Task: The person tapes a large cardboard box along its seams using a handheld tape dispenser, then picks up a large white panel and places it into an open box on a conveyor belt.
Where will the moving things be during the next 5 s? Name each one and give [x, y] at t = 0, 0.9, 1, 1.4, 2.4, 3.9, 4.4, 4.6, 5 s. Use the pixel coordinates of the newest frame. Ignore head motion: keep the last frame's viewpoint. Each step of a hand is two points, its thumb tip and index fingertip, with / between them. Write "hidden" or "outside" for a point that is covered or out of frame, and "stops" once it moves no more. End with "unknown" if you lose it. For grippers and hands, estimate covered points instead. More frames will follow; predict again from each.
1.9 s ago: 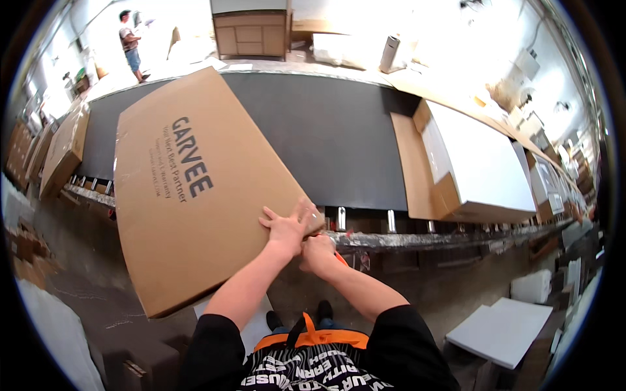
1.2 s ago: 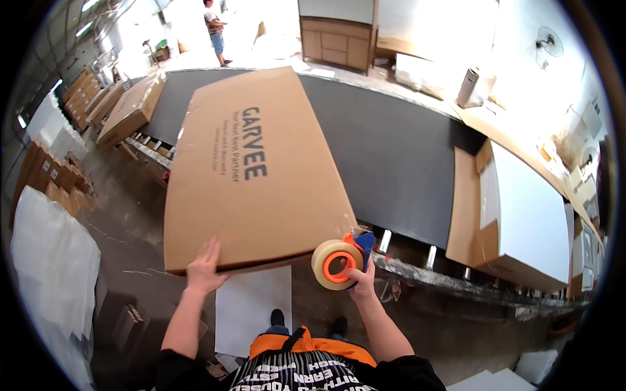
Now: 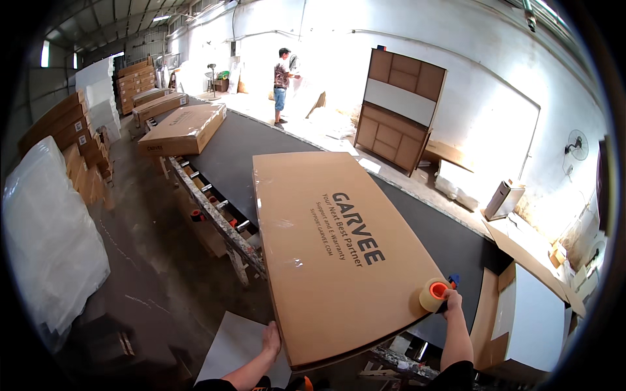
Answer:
large closed GARVEE cardboard box: [337, 244] [326, 243] [333, 244] [343, 247] [369, 249] [336, 256] [339, 259] [337, 258] [334, 261]
orange and blue tape dispenser: [437, 293] [342, 376] outside [321, 376] [450, 316] [237, 367] [242, 310] [264, 374] [235, 357]
left hand: [276, 322]/[271, 319] [307, 365]/[297, 332] [305, 365]/[301, 333] [293, 361]/[290, 328] [415, 313]/[420, 286] [311, 353]/[314, 347] [268, 342]/[299, 347] [268, 342]/[310, 341] [260, 349]/[306, 335]
right hand: [443, 295]/[443, 289] [334, 370]/[340, 361] [330, 384]/[339, 375] [324, 384]/[325, 369] [451, 314]/[441, 308] [242, 367]/[259, 359] [233, 322]/[246, 313] [270, 376]/[284, 366] [240, 359]/[258, 351]

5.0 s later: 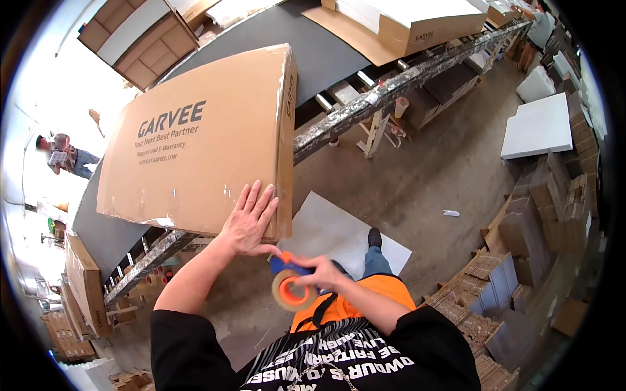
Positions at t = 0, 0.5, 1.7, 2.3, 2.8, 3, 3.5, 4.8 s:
large closed GARVEE cardboard box: [201, 142] [203, 144] [189, 149] [200, 127] [212, 80] [214, 68] [218, 73] [155, 156]
orange and blue tape dispenser: [291, 283] [312, 276] [361, 227] [367, 206] [292, 148] [272, 158] [316, 208] [298, 119]
left hand: [281, 255]/[275, 198] [265, 245]/[272, 204] [289, 264]/[293, 244] [281, 109]/[282, 86] [287, 94]/[255, 74] [289, 90]/[257, 73] [279, 85]/[262, 75] [229, 243]/[220, 249]
right hand: [294, 279]/[288, 256] [314, 264]/[305, 248] [364, 243]/[359, 224] [377, 163]/[375, 145] [300, 66]/[285, 62] [276, 70]/[259, 78] [309, 118]/[300, 125] [271, 113]/[265, 99]

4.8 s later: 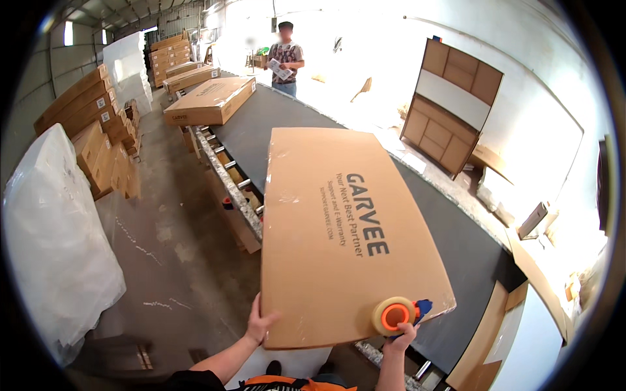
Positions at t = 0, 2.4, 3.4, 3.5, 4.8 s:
large closed GARVEE cardboard box: [342, 230] [399, 201] [384, 213] [385, 213] [372, 271]
orange and blue tape dispenser: [398, 316] [427, 242] stops
left hand: [267, 307]/[258, 292] [251, 215]/[255, 218] [317, 152]/[312, 153] [318, 152]/[312, 153] [249, 235]/[246, 238]
right hand: [400, 326]/[413, 311] [462, 282]/[476, 298] [349, 257]/[371, 265] [349, 257]/[371, 265] [330, 372]/[369, 349]

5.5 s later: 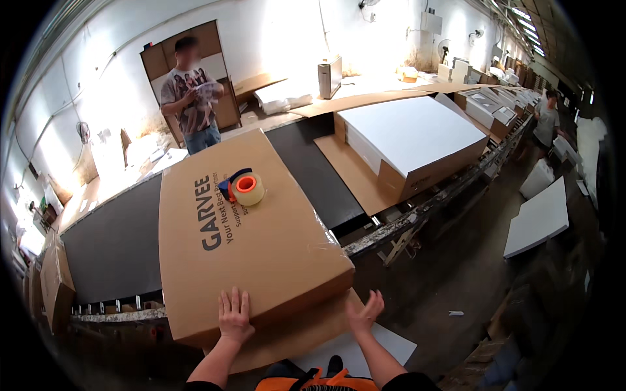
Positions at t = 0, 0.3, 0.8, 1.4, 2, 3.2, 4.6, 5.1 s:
large closed GARVEE cardboard box: [240, 235] [244, 230] [230, 225] [233, 224] [221, 223] [220, 234] [200, 241] [215, 238]
orange and blue tape dispenser: [244, 187] [244, 187] [244, 187] [308, 207] [322, 257] [314, 333] [240, 360] [346, 339]
left hand: [246, 319]/[245, 293] [254, 318]/[247, 290] [304, 302]/[308, 272] [316, 297]/[315, 262] [295, 302]/[296, 268] [307, 298]/[305, 265] [199, 340]/[184, 312] [174, 326]/[166, 301]
right hand: [350, 301]/[362, 286] [349, 274]/[340, 275] [289, 202]/[284, 181] [314, 201]/[312, 189] [315, 246]/[318, 236] [324, 342]/[322, 311] [215, 362]/[220, 355] [350, 352]/[355, 323]

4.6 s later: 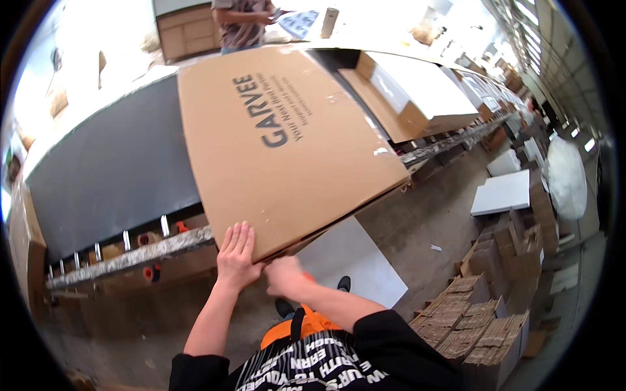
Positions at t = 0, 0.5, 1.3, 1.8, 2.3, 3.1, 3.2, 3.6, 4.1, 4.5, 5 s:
large closed GARVEE cardboard box: [279, 142] [278, 144] [257, 142] [294, 127] [337, 115] [295, 136] [298, 137] [288, 148] [289, 145] [287, 148] [284, 138]
orange and blue tape dispenser: [305, 278] [416, 229] [406, 154] [414, 136] [393, 192] [329, 261] [313, 282] [257, 287] [312, 290] [243, 301] [289, 290]
left hand: [264, 263]/[253, 229] [233, 254]/[216, 223] [229, 247]/[234, 233] [354, 203]/[342, 165] [402, 176]/[406, 165] [345, 198]/[339, 196] [332, 216]/[325, 211] [281, 264]/[285, 259] [266, 264]/[296, 242] [265, 275]/[296, 244] [261, 268]/[283, 256]
right hand: [282, 288]/[283, 278] [418, 242]/[414, 220] [411, 164]/[397, 150] [414, 138]/[399, 131] [394, 195]/[383, 181] [331, 268]/[324, 243] [315, 289]/[308, 263] [255, 293]/[257, 273] [308, 298]/[310, 274] [241, 305]/[245, 280] [290, 313]/[281, 291]

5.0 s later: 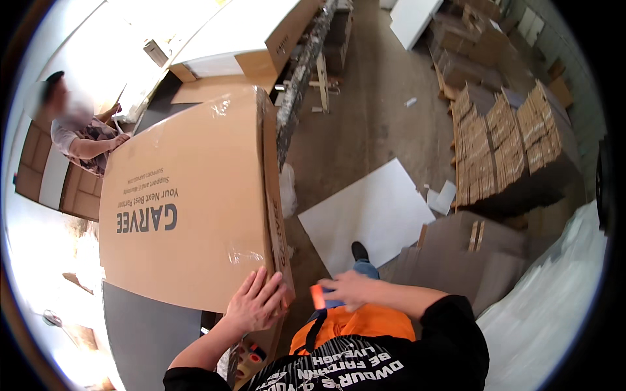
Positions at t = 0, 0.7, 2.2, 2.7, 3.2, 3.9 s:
large closed GARVEE cardboard box: [186, 200] [181, 196] [166, 200] stops
orange and blue tape dispenser: [323, 297] [338, 139] [406, 77] [397, 59] outside outside
large white panel: [235, 27] [235, 27] [235, 27] [235, 27] [235, 27] [247, 30]
left hand: [281, 311]/[283, 287] [272, 125]/[248, 101] [302, 8]/[291, 4] unknown
right hand: [347, 306]/[321, 299] [346, 145]/[333, 133] [406, 84]/[404, 79] [403, 61]/[404, 59] outside/[330, 2] outside

